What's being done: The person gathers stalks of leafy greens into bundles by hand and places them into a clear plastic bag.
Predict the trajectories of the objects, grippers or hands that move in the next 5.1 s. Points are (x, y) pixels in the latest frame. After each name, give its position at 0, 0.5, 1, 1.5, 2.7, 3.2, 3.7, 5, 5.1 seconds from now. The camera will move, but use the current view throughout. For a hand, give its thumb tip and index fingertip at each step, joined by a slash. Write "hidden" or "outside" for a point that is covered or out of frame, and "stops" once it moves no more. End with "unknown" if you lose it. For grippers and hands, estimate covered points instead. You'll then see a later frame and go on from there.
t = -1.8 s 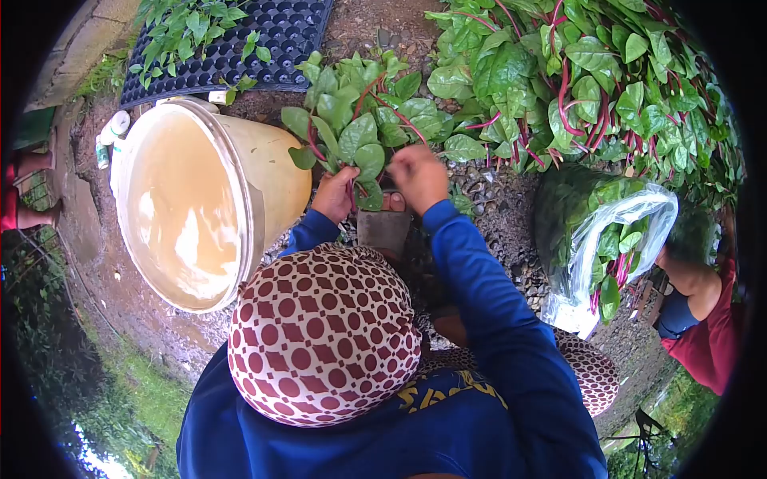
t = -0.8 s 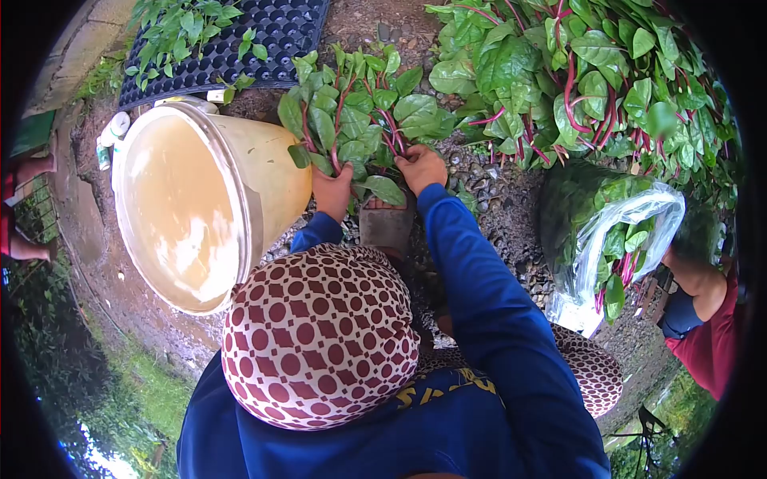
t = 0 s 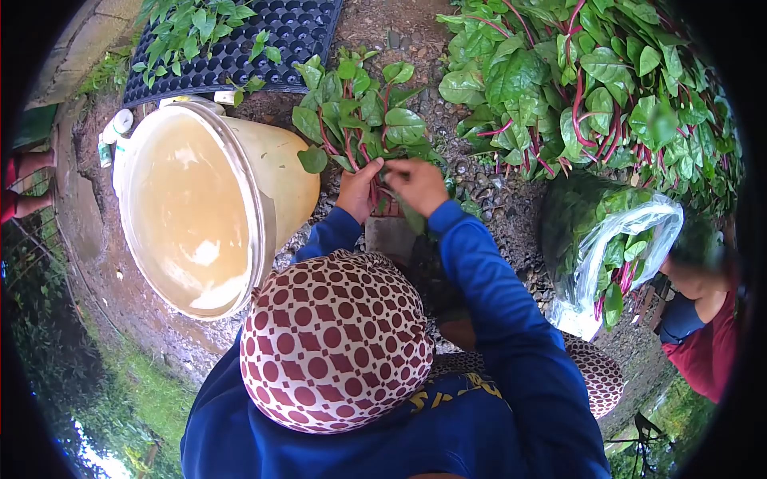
bundle of red-stemmed greens: (354, 120) (355, 112) (359, 116) (356, 120) (358, 112) (362, 114) (355, 107) (332, 122) (322, 121)
loose handful of leafy stalks: hidden hidden hidden hidden hidden hidden (650, 24) (464, 34) (405, 81)
left hand: (379, 162)/(377, 153) (383, 154)/(378, 144) (390, 154)/(387, 145) (381, 156)/(378, 143) (389, 148)/(379, 137) (390, 154)/(381, 140) (381, 148)/(377, 136) (361, 160)/(350, 144) (358, 162)/(345, 147)
right hand: (388, 175)/(391, 165) (392, 155)/(399, 153) (542, 40)/outside (602, 71)/(589, 11) (618, 48)/(633, 44) unknown

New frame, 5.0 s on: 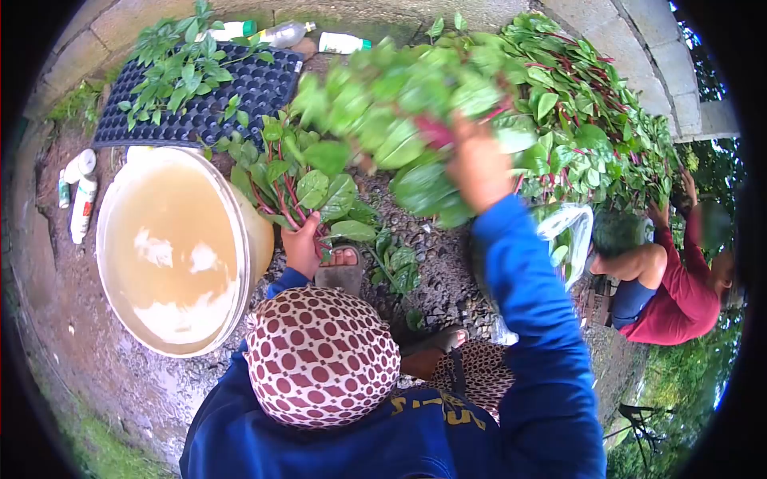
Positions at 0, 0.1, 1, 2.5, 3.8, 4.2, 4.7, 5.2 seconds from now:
bundle of red-stemmed greens: (291, 182) (282, 182) (296, 189) (296, 189) (414, 156) (664, 259) (563, 245) (547, 265)
loose handful of leafy stalks: (401, 114) (356, 147) (354, 178) stops
clear plastic bag: (557, 245) (557, 245) (557, 245) (557, 245) (557, 245) (557, 245) (533, 273) (526, 256)
left hand: (315, 214)/(305, 202) (312, 216)/(301, 204) (329, 218)/(319, 207) (316, 212)/(305, 203) (382, 230)/(385, 199) (495, 198)/(487, 186) (556, 223)/(554, 225) (528, 222)/(509, 199)
right hand: (463, 156)/(462, 114) (401, 185)/(398, 152) (394, 174)/(395, 167) (398, 177)/(408, 171) (423, 190)/(418, 173) (666, 267)/(663, 248) (558, 283)/(574, 266) (540, 296)/(543, 267)

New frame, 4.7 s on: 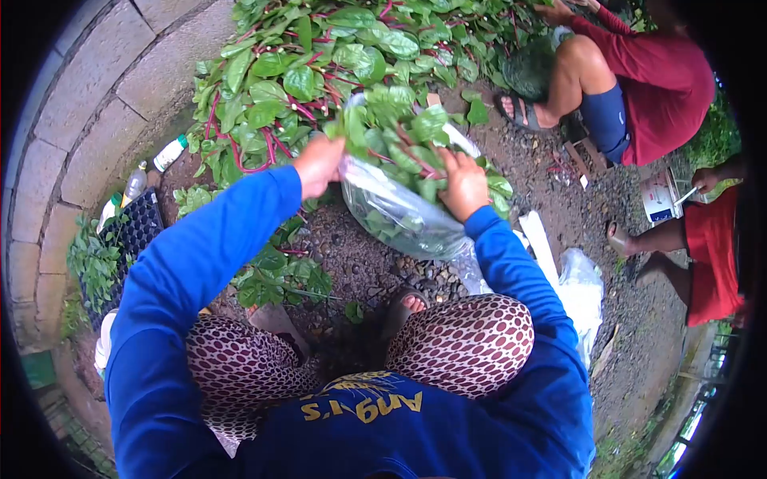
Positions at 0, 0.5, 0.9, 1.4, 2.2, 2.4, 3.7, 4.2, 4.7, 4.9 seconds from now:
bundle of red-stemmed greens: (405, 144) (411, 176) (393, 198) stops
bundle of red-stemmed greens: hidden hidden (197, 258) (190, 262) (198, 282) (198, 281) (194, 283) (201, 282) stops
left hand: (350, 139)/(357, 141) (251, 194)/(261, 178) (230, 296)/(236, 296) (221, 270)/(232, 271) (219, 290)/(226, 286) (219, 291)/(227, 288) (214, 290)/(220, 285) (225, 295)/(226, 286) (231, 291)/(233, 285) (233, 289)/(235, 285)
right hand: (441, 184)/(441, 151) (434, 212)/(412, 181) (241, 264)/(243, 249) (228, 259)/(225, 249) (261, 245)/(264, 237) (256, 226)/(260, 224) (225, 290)/(230, 282) (243, 205)/(250, 198) (237, 256)/(236, 248) (238, 249)/(239, 243)

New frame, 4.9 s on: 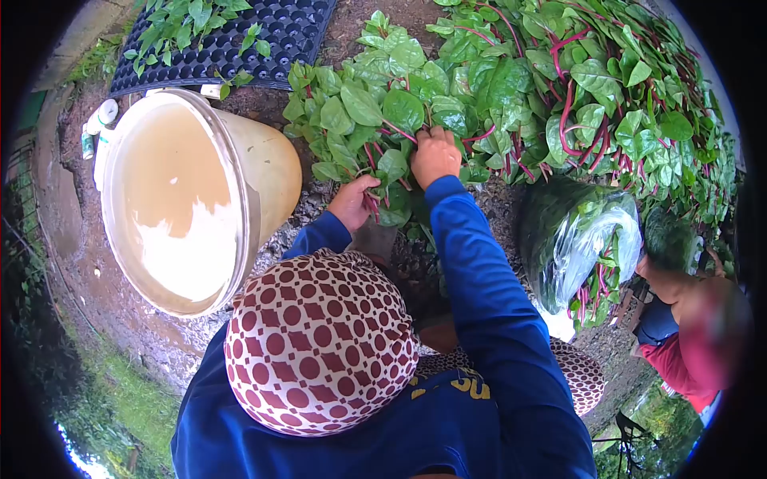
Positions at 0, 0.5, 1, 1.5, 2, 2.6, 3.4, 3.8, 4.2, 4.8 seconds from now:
bundle of red-stemmed greens: (342, 138) (336, 135) (321, 137) (318, 132) (331, 132) (325, 124) (319, 127) (331, 122) (339, 130) (342, 130)
left hand: (373, 182)/(378, 178) (371, 173)/(379, 172) (351, 182)/(356, 179) (349, 178)/(358, 177) (370, 164)/(373, 167) (364, 162)/(365, 166) (345, 152)/(349, 163) (366, 158)/(367, 162) (371, 167)/(371, 175) (380, 165)/(375, 170)
right hand: (420, 148)/(424, 141) (375, 196)/(377, 186) (431, 131)/(442, 123) (371, 135)/(379, 133) (411, 133)/(422, 135) (372, 179)/(374, 171) (402, 137)/(410, 135) (375, 174)/(384, 168) (426, 154)/(437, 158) (419, 121)/(414, 135)

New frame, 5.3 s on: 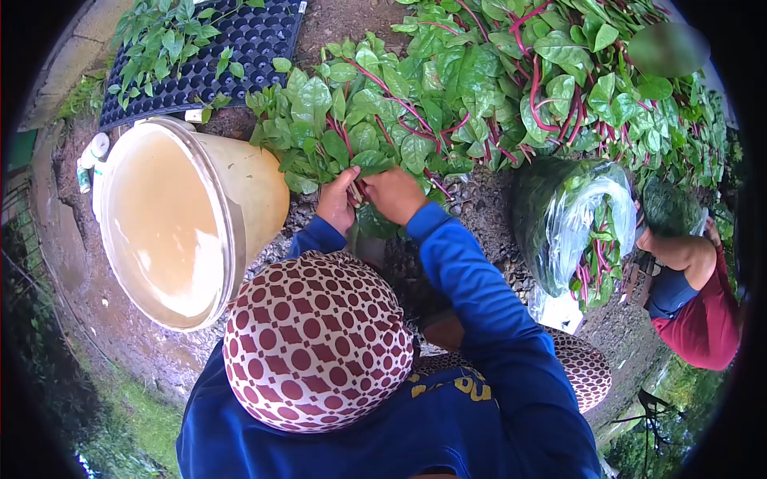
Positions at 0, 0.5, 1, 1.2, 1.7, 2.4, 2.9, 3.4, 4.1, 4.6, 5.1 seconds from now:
bundle of red-stemmed greens: (321, 134) (319, 56) hidden (723, 303) (605, 212) (609, 226) stops
small bundle of red-stemmed greens: hidden hidden hidden hidden hidden hidden (301, 133) (299, 135) (310, 153) (306, 141) (274, 152)
clear plastic bag: (573, 224) (573, 224) (573, 224) (580, 237) (594, 232) (591, 249) (571, 209) stops
left hand: (357, 168)/(357, 169) (350, 142)/(355, 140) (707, 298)/(719, 207) (623, 234)/(639, 188) (664, 188)/(662, 189) (406, 95)/(415, 94) (349, 154)/(341, 154) (353, 157)/(345, 156) (343, 192)/(341, 193) (326, 172)/(327, 164) (306, 187)/(303, 182)
right hand: (370, 188)/(370, 186) (320, 159)/(374, 106) (730, 295)/(735, 270) (688, 308)/(697, 297) (612, 254)/(627, 237) (634, 225)/(640, 211) (415, 118)/(418, 113) (427, 193)/(428, 192) (449, 190)/(451, 193) (449, 250)/(442, 250) (401, 71)/(391, 67)

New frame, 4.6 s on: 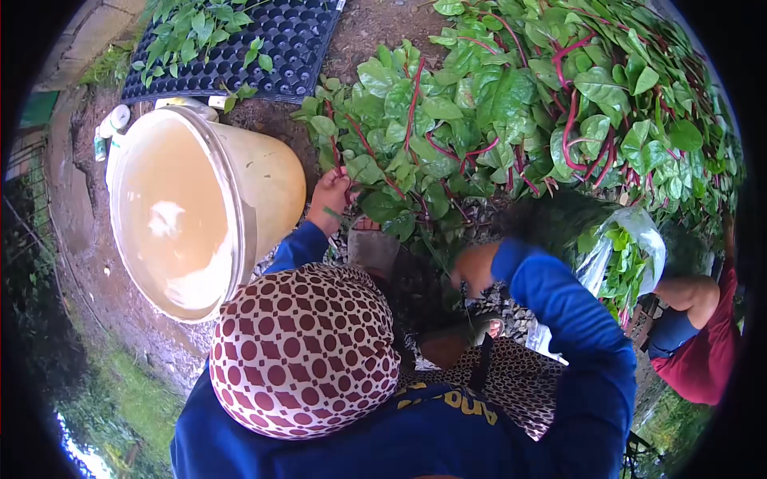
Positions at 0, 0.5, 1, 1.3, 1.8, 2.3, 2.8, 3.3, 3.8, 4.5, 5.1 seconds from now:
small bundle of red-stemmed greens: (330, 144) (295, 150) (301, 151) (311, 156) (323, 158) (329, 154) (333, 152) (331, 148) (338, 153) (350, 139) (346, 146)
left hand: (346, 178)/(348, 171) (324, 191)/(322, 185) (328, 190)/(328, 185) (336, 195)/(336, 194) (356, 171)/(361, 167) (365, 178)/(366, 176) (360, 183)/(357, 173) (362, 177)/(356, 164) (371, 181)/(372, 175) (384, 177)/(381, 169) (367, 183)/(375, 181)
right hand: (460, 275)/(452, 273) (436, 85)/(425, 79) (468, 46)/(480, 45) (384, 179)/(387, 149) (358, 209)/(355, 189) (368, 212)/(374, 210) (386, 167)/(393, 165) (451, 155)/(455, 155) (457, 164)/(466, 166) (393, 203)/(397, 194) (420, 155)/(424, 147)

